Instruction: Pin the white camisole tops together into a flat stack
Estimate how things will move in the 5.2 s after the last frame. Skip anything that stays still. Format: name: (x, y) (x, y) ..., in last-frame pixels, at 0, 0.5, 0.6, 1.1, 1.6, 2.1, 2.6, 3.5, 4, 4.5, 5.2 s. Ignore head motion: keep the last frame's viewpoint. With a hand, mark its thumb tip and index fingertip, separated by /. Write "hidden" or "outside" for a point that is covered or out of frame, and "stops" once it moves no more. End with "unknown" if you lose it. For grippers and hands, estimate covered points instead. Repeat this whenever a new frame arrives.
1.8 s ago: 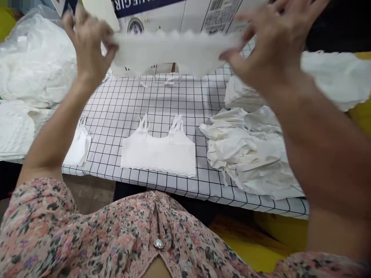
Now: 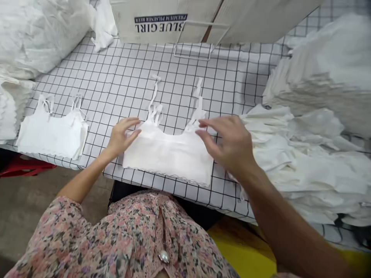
white camisole top: (169, 154) (170, 158) (168, 156) (167, 157) (172, 159) (173, 162) stops
left hand: (140, 132)/(143, 125) (137, 95)/(139, 93) (138, 87)/(140, 91) (160, 123)/(155, 127) (157, 139)/(153, 135) (151, 145)/(149, 145) (152, 145)/(151, 147) stops
right hand: (194, 132)/(192, 124) (149, 73)/(151, 74) (149, 71)/(150, 72) (156, 126)/(149, 121) (159, 133)/(161, 136) (152, 137)/(156, 143) (153, 139)/(154, 147) (149, 141)/(154, 147) (150, 139)/(152, 145) (153, 137)/(154, 147) (151, 139)/(156, 147)

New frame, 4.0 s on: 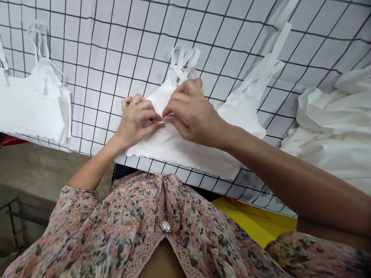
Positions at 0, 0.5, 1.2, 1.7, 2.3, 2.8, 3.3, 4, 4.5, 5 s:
white camisole top: (188, 147) (189, 147) (188, 147) (188, 147) (194, 139) (192, 137) (190, 135) (189, 138) (186, 135) (184, 132)
left hand: (163, 121)/(158, 124) (164, 122)/(159, 124) (165, 122)/(159, 125) (167, 122)/(157, 125) (163, 122)/(156, 123) (159, 124)/(150, 106) (158, 141)/(150, 110) (155, 162)/(164, 141) (195, 75)/(204, 62) (285, 68)/(269, 74)
right hand: (161, 115)/(162, 122) (166, 111)/(165, 123) (163, 115)/(168, 124) (161, 118)/(163, 121) (165, 42)/(179, 55) (177, 41)/(170, 42) (192, 150)/(233, 124) (227, 162)/(269, 137) unknown

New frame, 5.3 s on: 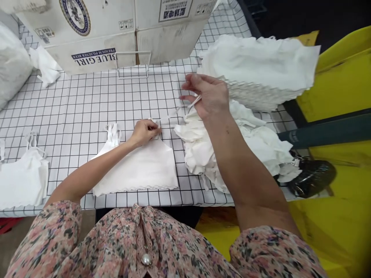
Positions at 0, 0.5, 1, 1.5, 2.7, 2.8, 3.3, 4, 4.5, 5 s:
white camisole top: (138, 166) (144, 171) (145, 173) (136, 168) (135, 164) (135, 164) (137, 167) (136, 166) (139, 169) (141, 172)
left hand: (160, 130)/(157, 134) (163, 136)/(165, 139) (159, 135)/(166, 139) (168, 163)/(169, 166) (169, 173)/(168, 165) (168, 176)/(168, 169) (162, 160)/(161, 155) (161, 162)/(162, 166) (149, 160)/(146, 154) (153, 159)/(148, 160)
right hand: (187, 75)/(184, 76) (165, 142)/(163, 139) (181, 156)/(186, 156) (174, 171)/(171, 168) (161, 196)/(168, 206) (160, 198)/(170, 209) (169, 155)/(166, 157) (160, 162)/(157, 157) (159, 151)/(158, 154) (150, 155)/(153, 156)

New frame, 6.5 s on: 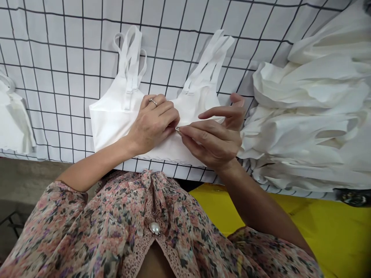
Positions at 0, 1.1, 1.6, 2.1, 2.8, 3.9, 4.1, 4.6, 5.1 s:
left hand: (175, 116)/(171, 126) (183, 123)/(174, 125) (199, 130)/(186, 129) (174, 124)/(170, 124) (172, 124)/(172, 125) (176, 123)/(178, 121) stops
right hand: (181, 132)/(177, 135) (186, 137)/(179, 145) (190, 131)/(189, 131) (199, 133)/(196, 139) (173, 135)/(175, 139) stops

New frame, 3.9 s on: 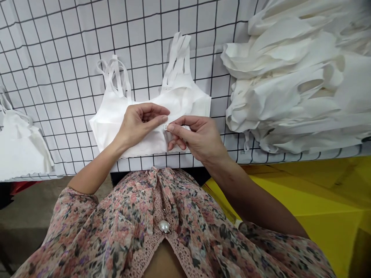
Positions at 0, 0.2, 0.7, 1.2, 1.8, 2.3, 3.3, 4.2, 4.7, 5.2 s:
left hand: (167, 118)/(168, 116) (166, 118)/(168, 116) (167, 116)/(167, 114) (166, 117)/(168, 115) (166, 117)/(168, 116) (166, 117)/(168, 115) (167, 117)/(170, 116) (169, 119)/(169, 120) (165, 126)/(170, 119) (165, 124)/(168, 121)
right hand: (163, 126)/(170, 132) (162, 127)/(169, 133) (163, 127)/(168, 132) (162, 127)/(168, 132) (159, 128)/(167, 133) (162, 127)/(169, 132) (160, 128)/(170, 133) (167, 119)/(174, 125) (178, 119)/(172, 116) (178, 116)/(178, 120)

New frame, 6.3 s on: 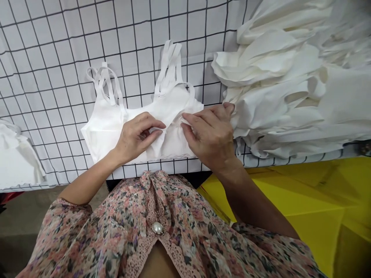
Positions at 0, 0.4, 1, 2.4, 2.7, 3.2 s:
left hand: (162, 131)/(164, 129) (161, 131)/(163, 131) (165, 133)/(161, 135) (166, 134)/(164, 136) stops
right hand: (182, 123)/(178, 118) (182, 122)/(179, 125) (168, 131)/(168, 133) (170, 132)/(169, 135) stops

